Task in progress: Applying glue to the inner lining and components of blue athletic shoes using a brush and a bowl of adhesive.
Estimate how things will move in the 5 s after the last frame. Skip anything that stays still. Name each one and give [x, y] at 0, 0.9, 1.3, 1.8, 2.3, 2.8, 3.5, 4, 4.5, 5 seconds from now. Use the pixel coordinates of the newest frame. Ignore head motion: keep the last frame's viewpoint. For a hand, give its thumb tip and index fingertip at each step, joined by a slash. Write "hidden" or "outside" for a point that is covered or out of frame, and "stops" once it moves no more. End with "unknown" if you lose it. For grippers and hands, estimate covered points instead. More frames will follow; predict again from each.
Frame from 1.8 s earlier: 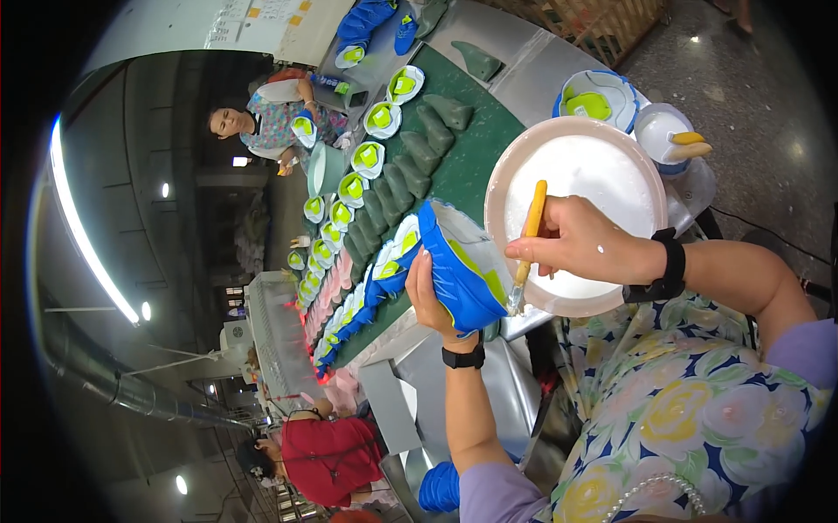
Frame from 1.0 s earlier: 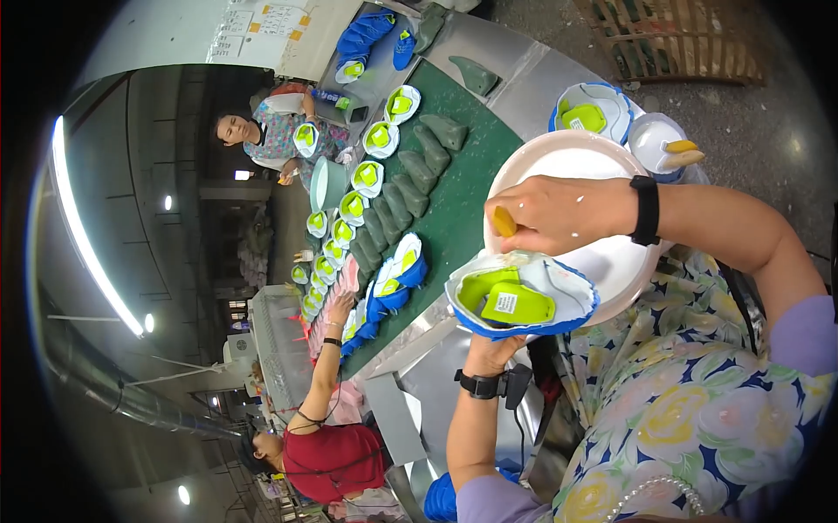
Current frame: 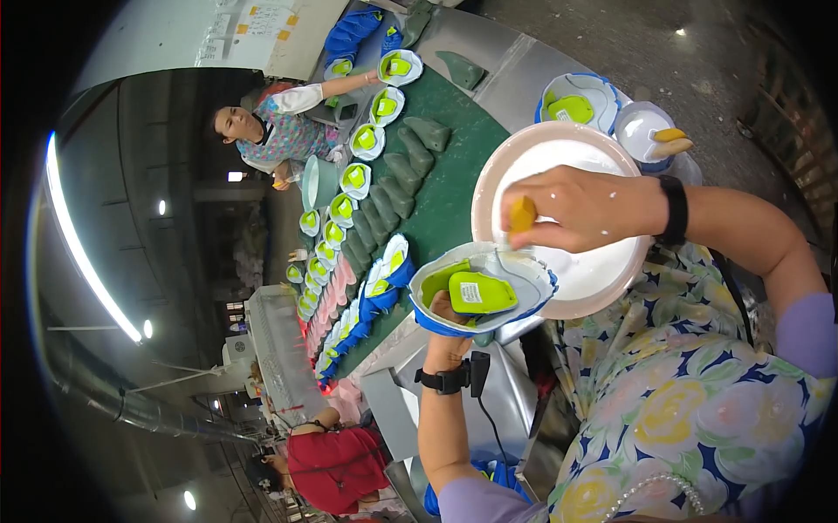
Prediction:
yellow-handled glue brush: [520, 220] [513, 226] [494, 234] [549, 180] [564, 190] [577, 190] [587, 176] [599, 185] [602, 182] [613, 187]
blue shoe upper with lime tongue: [482, 289] [474, 326] [500, 311] [400, 235] stops
dark green shoe last: hidden hidden hidden [466, 313] [466, 313] [432, 291] [483, 204] [482, 203] [472, 197] [453, 207]
left hand: [461, 292]/[466, 274] [464, 289]/[496, 272] [494, 301]/[513, 288] [422, 247]/[420, 236] [455, 284]/[442, 281] [428, 276]/[431, 266] [480, 192]/[463, 192] [424, 241]/[405, 241] [491, 214]/[467, 199] [486, 282]/[484, 282]
right hand: [525, 251]/[524, 227] [516, 250]/[507, 235] [498, 258]/[492, 243] [554, 187]/[550, 175] [567, 190]/[561, 178] [580, 195]/[574, 182] [592, 181]/[587, 170] [602, 187]/[598, 176] [604, 186]/[602, 174] [614, 189]/[614, 177]

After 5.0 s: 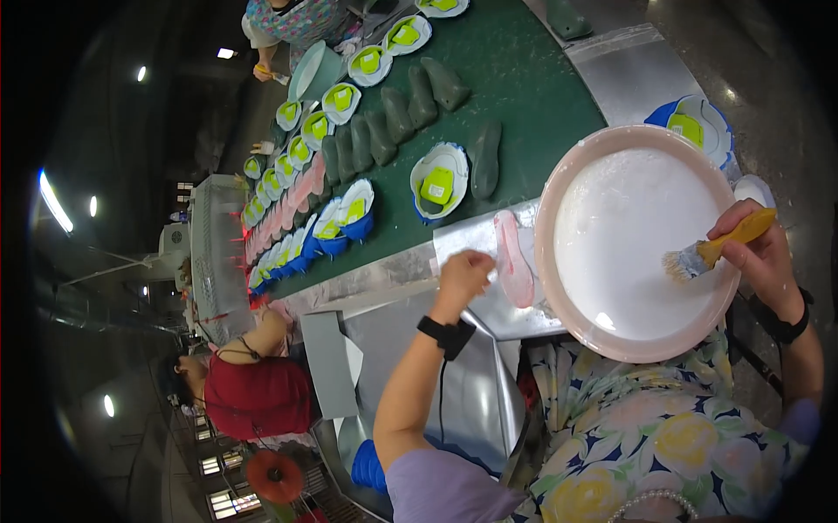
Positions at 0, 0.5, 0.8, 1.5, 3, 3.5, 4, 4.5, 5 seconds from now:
yellow-handled glue brush: [720, 245] [724, 270] [735, 270] [722, 248] [722, 260] [727, 270] [737, 275] stops
dark green shoe last: [486, 160] [486, 160] [480, 158] [466, 167] stops
pink insole: [513, 259] [513, 259] [513, 259] [513, 259] [513, 259] [480, 262] [424, 242] [470, 151] [455, 158]
left hand: [490, 259]/[485, 256] [484, 251]/[478, 248] [480, 195]/[455, 183] [493, 156]/[464, 153] [503, 211]/[502, 201] [438, 237]/[440, 233] [372, 255]/[374, 252] [484, 178]/[484, 175] [471, 185]/[467, 182]
right hand: [725, 249]/[722, 234] [725, 281]/[723, 263] [736, 279]/[735, 261] [723, 256]/[721, 242] [727, 268]/[725, 251] [731, 277]/[729, 260] [739, 281]/[738, 264] [740, 276]/[738, 260] [732, 285]/[732, 268]

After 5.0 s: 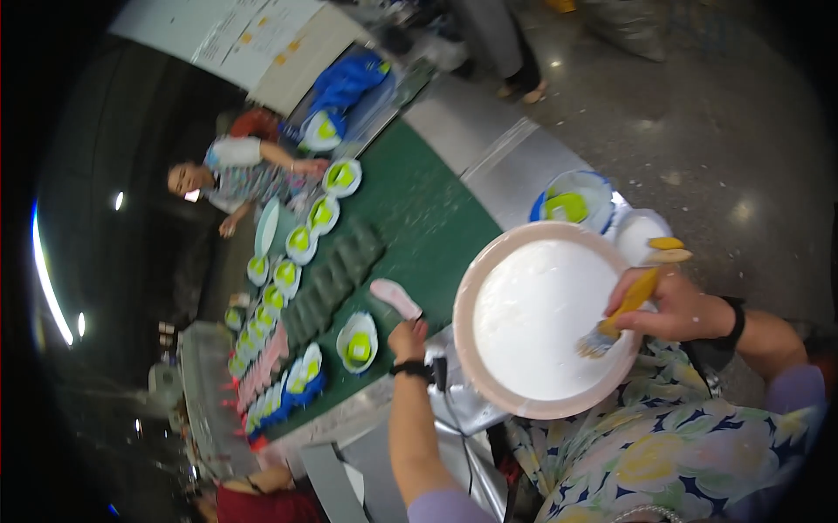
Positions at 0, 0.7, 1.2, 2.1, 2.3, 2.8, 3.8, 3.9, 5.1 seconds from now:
yellow-handled glue brush: [619, 314] [556, 396] [567, 371] [577, 346] [582, 326] [569, 354] [555, 321] [551, 321] [484, 294]
pink insole: [395, 298] [373, 309] stops
blue shoe upper with lime tongue: hidden hidden hidden hidden outside outside [413, 478] [419, 479] [418, 391]
left hand: [411, 320]/[408, 318] [422, 462]/[416, 463] [461, 427]/[462, 433] [508, 444]/[514, 445] [511, 467]/[499, 452] outside [425, 477]/[407, 464] [427, 477]/[415, 463] [368, 381]/[371, 351]
right hand: [619, 325]/[616, 310] [559, 418]/[551, 400] [567, 394]/[563, 377] [585, 352]/[588, 341] [593, 325]/[592, 317] [576, 353]/[573, 345] [559, 319]/[559, 308] [553, 322]/[554, 310] [476, 317]/[495, 293]

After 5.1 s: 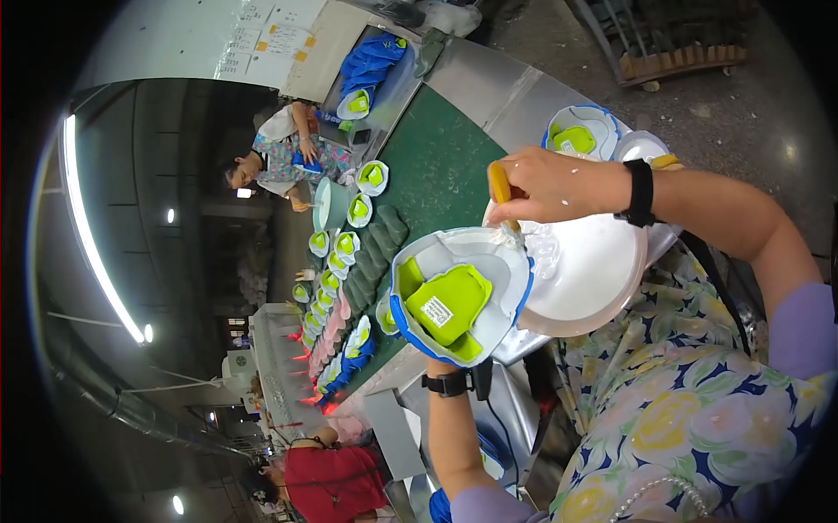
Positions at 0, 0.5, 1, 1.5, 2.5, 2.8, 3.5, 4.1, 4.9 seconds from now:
yellow-handled glue brush: [503, 203] [521, 245] [521, 242] [499, 285] [505, 265] [517, 258] [599, 227] [591, 230] [588, 227]
blue shoe upper with lime tongue: [458, 295] [452, 290] [485, 323] [511, 342] [493, 338] [473, 332] [413, 255] [406, 263] [406, 263]
left hand: [420, 293]/[425, 271] [463, 307]/[431, 296] [436, 311]/[455, 289] [484, 323]/[504, 304] [442, 331]/[450, 311] [433, 325]/[441, 308] [430, 269]/[423, 260] [393, 329]/[391, 329] [399, 316]/[402, 320]
right hand: [496, 221]/[514, 204] [510, 243]/[521, 242] [521, 258]/[520, 240] [500, 307]/[499, 292] [514, 287]/[510, 272] [507, 265]/[522, 249] [596, 223]/[599, 215] [587, 222]/[592, 212] [580, 216]/[589, 204]

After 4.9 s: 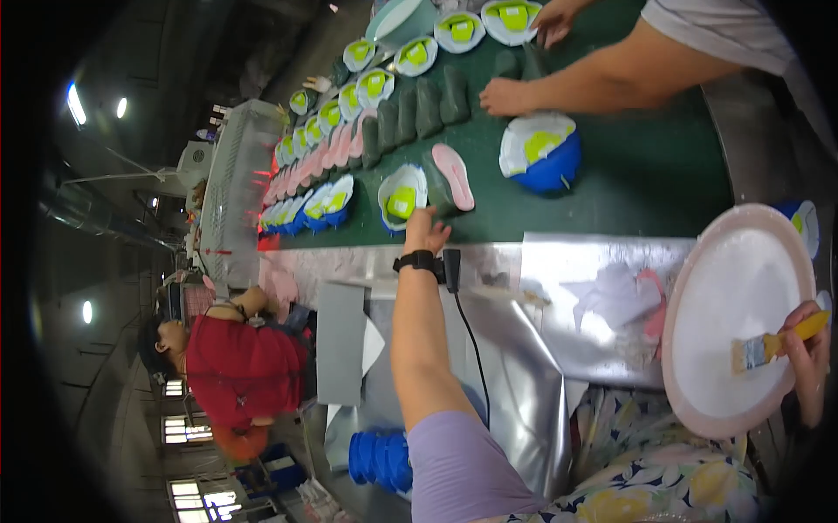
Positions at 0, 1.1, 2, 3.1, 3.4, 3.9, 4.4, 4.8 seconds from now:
yellow-handled glue brush: [779, 343] [761, 407] [719, 348] [810, 310] [785, 308] [763, 347] [766, 446] [772, 324]
blue shoe upper with lime tongue: [403, 197] [370, 206] stops
blue shoe upper with lime tongue: hidden [433, 351] [369, 389] [708, 343] [697, 329] [700, 327] [653, 400] [667, 381]
left hand: [431, 203]/[425, 207] [421, 380]/[409, 371] [337, 394]/[321, 376] [686, 319]/[690, 247] [662, 338]/[648, 252] [665, 337]/[650, 304] [656, 345]/[672, 326] [656, 344]/[674, 317]
right hand: [788, 333]/[791, 323] [767, 409]/[774, 393] [716, 359]/[724, 345] [801, 338]/[801, 315] [791, 313]/[780, 297] [773, 350]/[755, 339] [756, 459]/[769, 442] [764, 349]/[766, 326]

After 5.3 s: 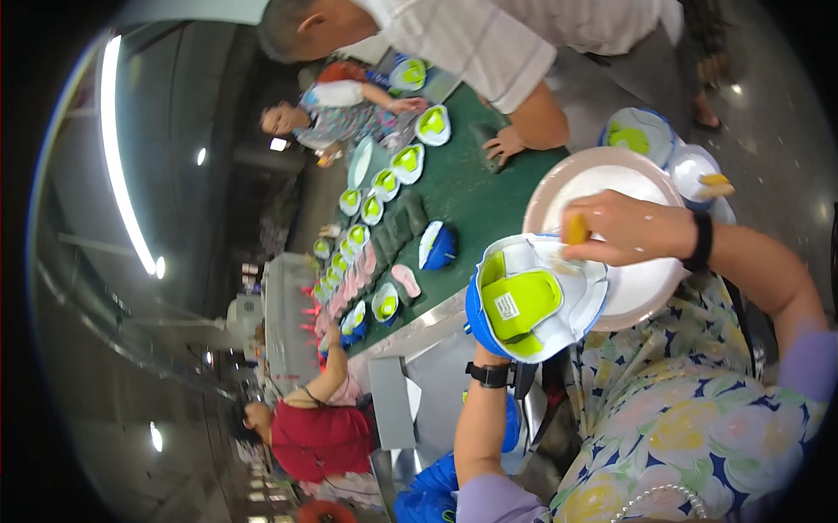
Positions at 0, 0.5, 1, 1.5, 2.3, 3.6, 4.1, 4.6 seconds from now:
yellow-handled glue brush: [574, 239] [624, 227] [649, 216] [644, 213] [659, 219] [599, 233] [551, 284] [585, 253]
blue shoe upper with lime tongue: [436, 246] [436, 246] [430, 251] [410, 272] [402, 278] stops
blue shoe upper with lime tongue: [537, 297] [464, 249] [474, 225] [474, 225] [438, 248] [427, 254] stops
blue shoe upper with lime tongue: [509, 422] [509, 422] [509, 422] [509, 422] [509, 422] [490, 316] [517, 273] [474, 313]
left hand: [487, 281]/[503, 265] [467, 265]/[455, 258] [434, 255]/[444, 261] [407, 285]/[401, 302] [431, 260]/[423, 274] [461, 293]/[461, 275] [492, 265]/[497, 254] [442, 307]/[444, 297]
right hand: [572, 255]/[578, 240] [628, 232]/[630, 220] [656, 219]/[651, 203] [650, 212]/[648, 197] [665, 216]/[664, 204] [600, 252]/[601, 241] [568, 267]/[536, 268] [593, 267]/[589, 252]

